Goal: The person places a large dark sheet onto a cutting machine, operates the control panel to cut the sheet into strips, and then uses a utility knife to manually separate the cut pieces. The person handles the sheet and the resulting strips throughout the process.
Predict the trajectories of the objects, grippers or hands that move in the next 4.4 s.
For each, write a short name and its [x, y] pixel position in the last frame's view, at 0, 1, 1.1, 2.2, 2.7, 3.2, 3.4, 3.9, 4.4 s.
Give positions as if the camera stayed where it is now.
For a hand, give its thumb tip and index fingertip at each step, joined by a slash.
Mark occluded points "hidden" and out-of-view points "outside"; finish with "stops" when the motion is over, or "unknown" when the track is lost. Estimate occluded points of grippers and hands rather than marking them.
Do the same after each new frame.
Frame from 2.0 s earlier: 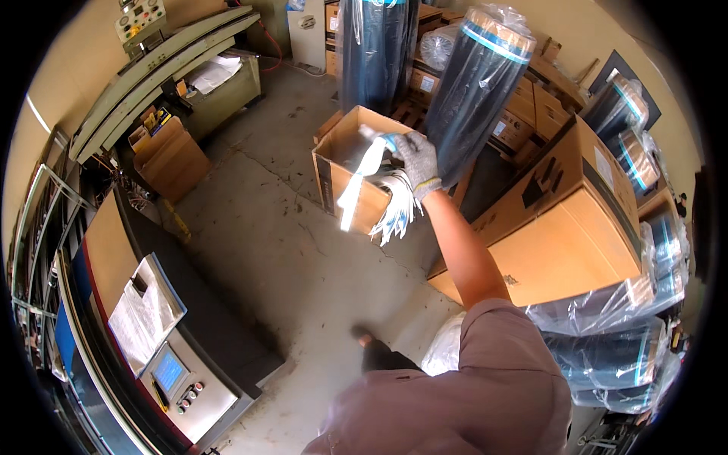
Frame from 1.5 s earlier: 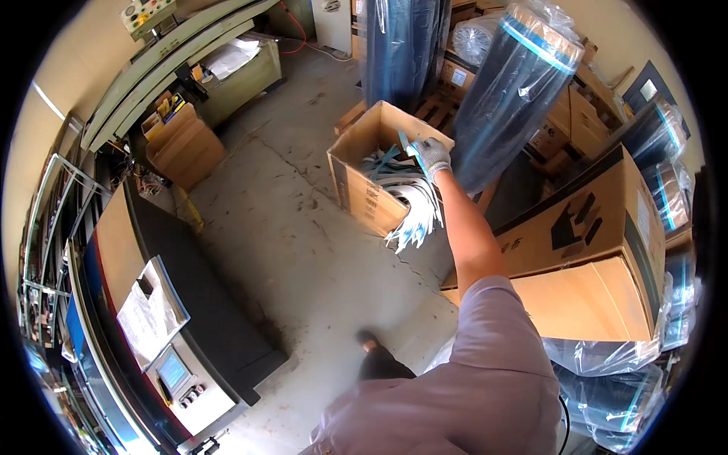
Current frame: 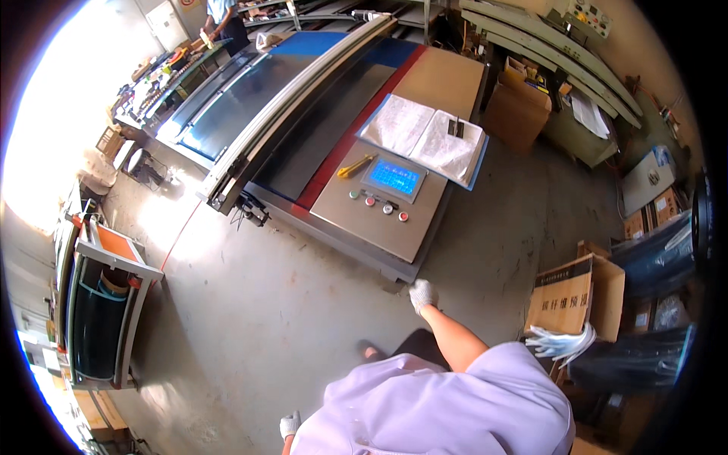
left hand: [297, 412]/[297, 420] [266, 232]/[270, 237] [264, 226]/[270, 231] [263, 191]/[272, 199] [256, 196]/[265, 207] stops
right hand: [412, 288]/[413, 288] [360, 212]/[381, 205] [359, 211]/[380, 204] [363, 212]/[383, 211] stops

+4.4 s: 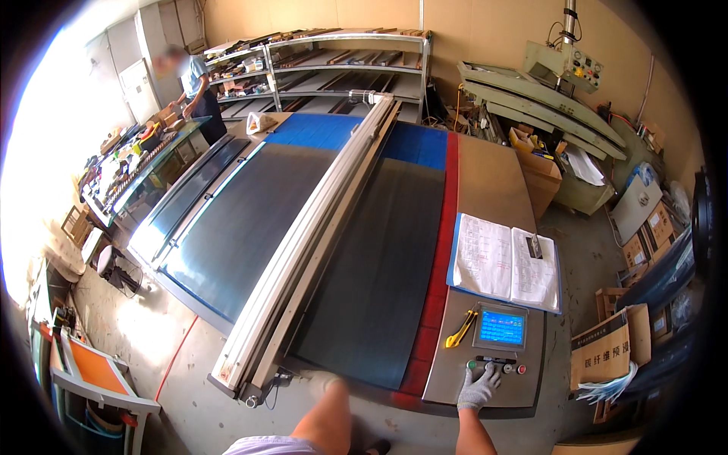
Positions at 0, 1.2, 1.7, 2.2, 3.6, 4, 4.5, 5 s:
left hand: [308, 373]/[312, 383] [308, 374]/[315, 383] [307, 373]/[315, 382] [306, 373]/[313, 381] [304, 371]/[299, 378] [300, 372]/[309, 381] [310, 373]/[301, 380] [304, 372]/[298, 378]

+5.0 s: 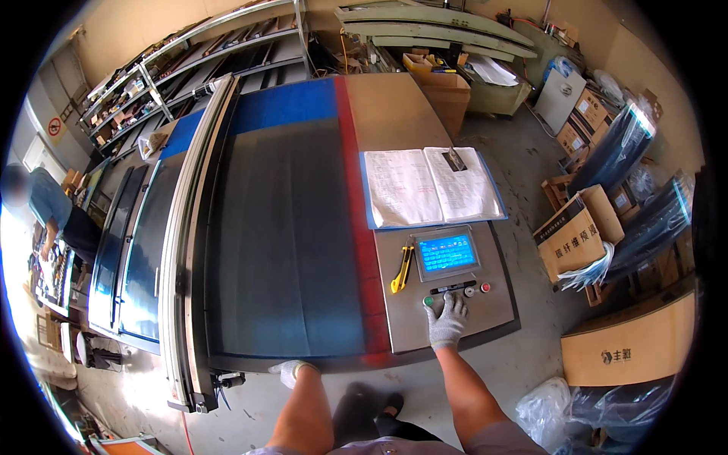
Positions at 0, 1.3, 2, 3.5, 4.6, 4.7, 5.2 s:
left hand: [279, 366]/[278, 375] [286, 366]/[281, 373] [278, 369]/[294, 372] [280, 367]/[289, 373] [312, 355]/[312, 360] [341, 318]/[336, 310] [371, 271]/[366, 253]

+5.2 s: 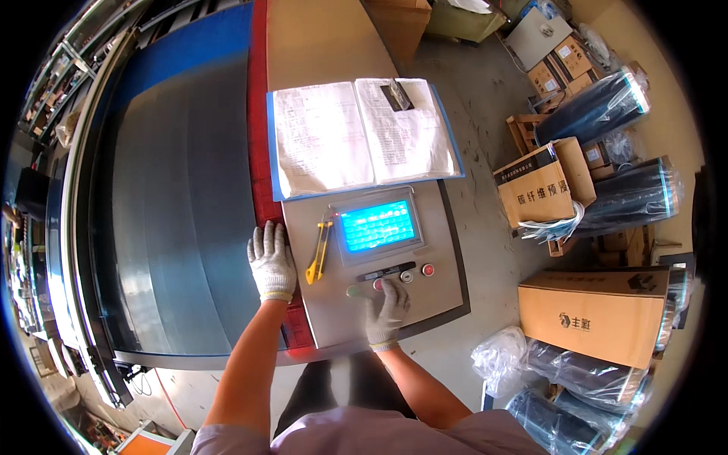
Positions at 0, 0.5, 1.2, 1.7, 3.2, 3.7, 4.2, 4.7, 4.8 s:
left hand: [286, 248]/[279, 226] [283, 250]/[277, 228] [282, 250]/[276, 228] [282, 250]/[276, 229] [283, 250]/[277, 228] [286, 249]/[279, 227] [289, 246]/[282, 225] [211, 300]/[187, 289] [184, 331]/[166, 334]
right hand: [370, 296]/[388, 280] [372, 249]/[374, 223] [371, 250]/[375, 227] [385, 250]/[390, 227] [393, 248]/[398, 228] [348, 314]/[356, 289] [353, 299]/[373, 282] [358, 289]/[381, 273] [359, 287]/[383, 271]

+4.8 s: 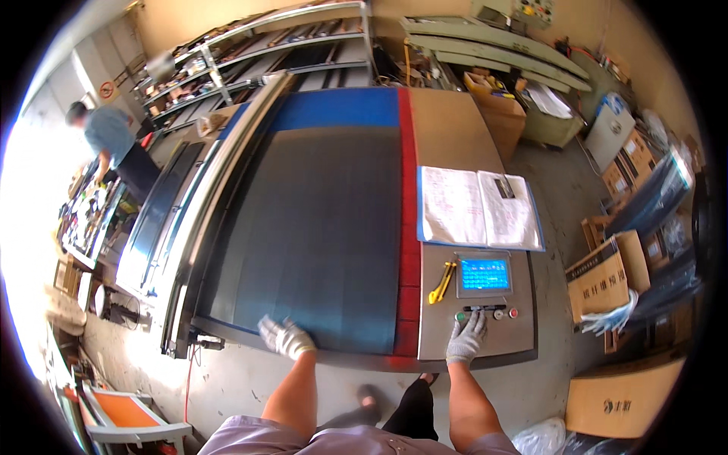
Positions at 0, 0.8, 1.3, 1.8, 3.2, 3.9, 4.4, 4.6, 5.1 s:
left hand: [289, 324]/[270, 319] [275, 355]/[291, 361] [277, 365]/[293, 369] [278, 363]/[293, 365] [275, 354]/[287, 362] [272, 347]/[283, 355] [273, 350]/[283, 356] [274, 352]/[283, 358] [273, 356]/[283, 361]

